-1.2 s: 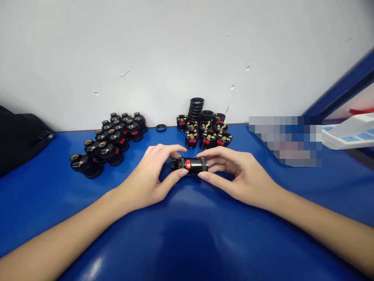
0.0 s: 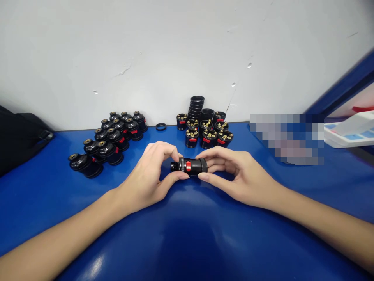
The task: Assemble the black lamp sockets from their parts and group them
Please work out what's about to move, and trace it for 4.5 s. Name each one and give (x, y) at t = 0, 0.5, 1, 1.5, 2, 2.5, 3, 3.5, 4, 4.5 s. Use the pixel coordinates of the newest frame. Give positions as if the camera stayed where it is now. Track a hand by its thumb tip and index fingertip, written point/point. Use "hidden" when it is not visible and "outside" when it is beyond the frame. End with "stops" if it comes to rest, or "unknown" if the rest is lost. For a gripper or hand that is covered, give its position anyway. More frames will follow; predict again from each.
black lamp socket with red switch: (189, 166) (186, 164) (156, 143) (136, 136) (135, 138) stops
black socket body with brass terminals: (192, 138) (192, 138) (192, 138) (192, 138) (192, 138) (192, 138) (192, 138) (180, 152) (178, 161) (167, 160)
left hand: (184, 172)/(177, 163) (182, 171)/(190, 150) (160, 148)/(164, 135) (139, 140)/(140, 131) (125, 143)/(140, 124) (173, 167)/(177, 146) (174, 167)/(173, 145) (176, 171)/(175, 148) (177, 174)/(166, 147) (175, 171)/(160, 147)
right hand: (198, 177)/(196, 162) (198, 176)/(190, 161) (198, 178)/(191, 172) (199, 178)/(191, 173) (200, 178)/(192, 173) (200, 175)/(191, 167) (201, 157)/(195, 131) (196, 174)/(182, 152) (196, 155)/(172, 142) (168, 144)/(158, 136)

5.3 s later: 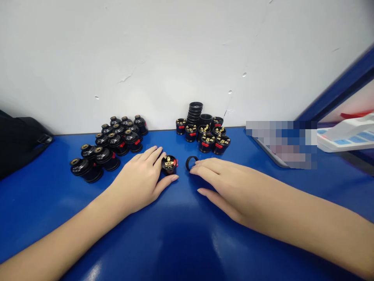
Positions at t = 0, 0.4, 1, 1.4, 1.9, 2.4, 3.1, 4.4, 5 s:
black socket body with brass terminals: (169, 165) (172, 166) (187, 168) (189, 171) (189, 174) (190, 174) (190, 172) (189, 174) (190, 176)
black plastic ring: (192, 163) (197, 171) (201, 169) (203, 171) stops
left hand: (177, 177)/(166, 159) (184, 177)/(177, 136) (189, 174)/(186, 161) (191, 168)/(187, 167) (185, 177)/(194, 172) (186, 171)/(191, 163) (183, 170)/(186, 155) (186, 174)/(187, 154) (183, 167)/(187, 158)
right hand: (200, 186)/(194, 183) (202, 176)/(193, 170) (201, 178)/(197, 163) (205, 177)/(199, 169) (200, 185)/(201, 168) (199, 182)/(202, 168) (198, 176)/(202, 165) stops

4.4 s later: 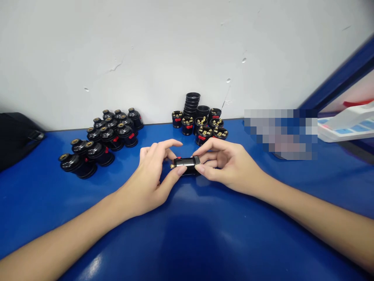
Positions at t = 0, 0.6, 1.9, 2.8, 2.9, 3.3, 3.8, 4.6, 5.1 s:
left hand: (181, 166)/(182, 146) (177, 160)/(182, 150) (180, 159)/(184, 147) (181, 168)/(182, 148) (184, 175)/(185, 150) (181, 159)/(186, 154) (188, 175)/(183, 146) (188, 170)/(183, 146) (185, 173)/(183, 157)

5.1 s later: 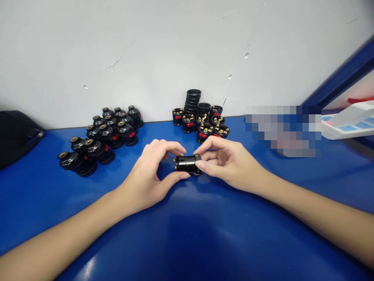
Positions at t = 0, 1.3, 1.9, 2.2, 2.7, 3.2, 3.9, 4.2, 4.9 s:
black socket body with brass terminals: (186, 164) (185, 162) (184, 159) (190, 161) (189, 163) (189, 163) (189, 164) (190, 164) (193, 153)
black plastic ring: (198, 163) (197, 161) (195, 161) (190, 170) (186, 172) (186, 173) (186, 173) (187, 173) (195, 162)
black domed socket cap: (194, 94) (194, 94) (194, 94) (194, 94) (194, 94) (193, 93) (191, 83) (175, 135) (172, 156)
left hand: (185, 170)/(183, 155) (183, 170)/(185, 155) (184, 168)/(189, 148) (179, 163)/(184, 144) (173, 113)/(177, 108) (186, 95)/(191, 98) (182, 84)/(186, 90) (174, 138)/(173, 139) (175, 163)/(178, 141)
right hand: (193, 165)/(198, 157) (192, 175)/(192, 158) (191, 171)/(188, 158) (190, 174)/(189, 164) (189, 176)/(189, 166) (189, 176)/(188, 165) (190, 176)/(189, 166) (189, 178)/(192, 166) (193, 166)/(191, 153)

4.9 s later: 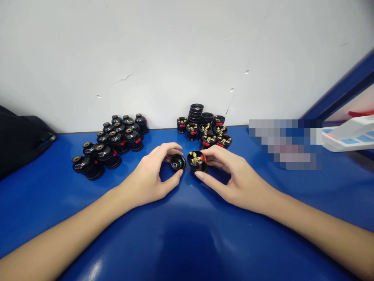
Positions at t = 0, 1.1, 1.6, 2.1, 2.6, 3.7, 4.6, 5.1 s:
black socket body with brass terminals: (197, 162) (195, 171) (193, 169) (193, 168) (192, 168) (194, 166) (194, 166) (191, 167)
black domed socket cap: (178, 163) (182, 170) (179, 169) (178, 167) (179, 168) (180, 165) (181, 164) (186, 165)
left hand: (180, 170)/(183, 150) (188, 163)/(184, 181) (190, 181)/(191, 152) (189, 181)/(190, 149) (192, 183)/(192, 149) (184, 174)/(187, 150) (184, 174)/(186, 158) (183, 174)/(194, 161)

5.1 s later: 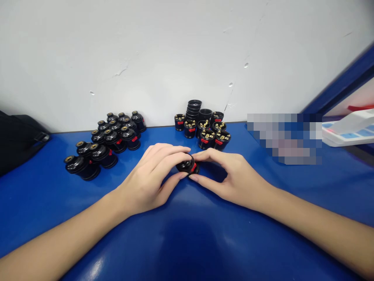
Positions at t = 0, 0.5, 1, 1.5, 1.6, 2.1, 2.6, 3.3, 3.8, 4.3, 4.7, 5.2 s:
black socket body with brass terminals: (189, 165) (168, 146) (158, 134) (150, 126) stops
black domed socket cap: (183, 163) (167, 139) (157, 129) (149, 119) stops
black socket body with brass terminals: (206, 138) (206, 138) (206, 138) (206, 138) (206, 138) (206, 138) (206, 138) (195, 150) (187, 162) (186, 165) stops
left hand: (181, 172)/(192, 159) (169, 157)/(178, 141) (177, 165)/(175, 149) (175, 160)/(166, 142) (174, 159)/(164, 140) (174, 158)/(164, 140) (174, 159)/(161, 138) (177, 165)/(172, 141) (182, 171)/(183, 157) (183, 174)/(183, 159) stops
right hand: (193, 175)/(190, 162) (193, 175)/(187, 169) (194, 176)/(189, 171) (194, 175)/(189, 171) (195, 176)/(189, 171) (195, 177)/(188, 171) (196, 174)/(189, 166) (199, 167)/(189, 151) (208, 168)/(190, 150) (214, 148)/(200, 138) (201, 126)/(198, 120) (200, 123)/(200, 121)

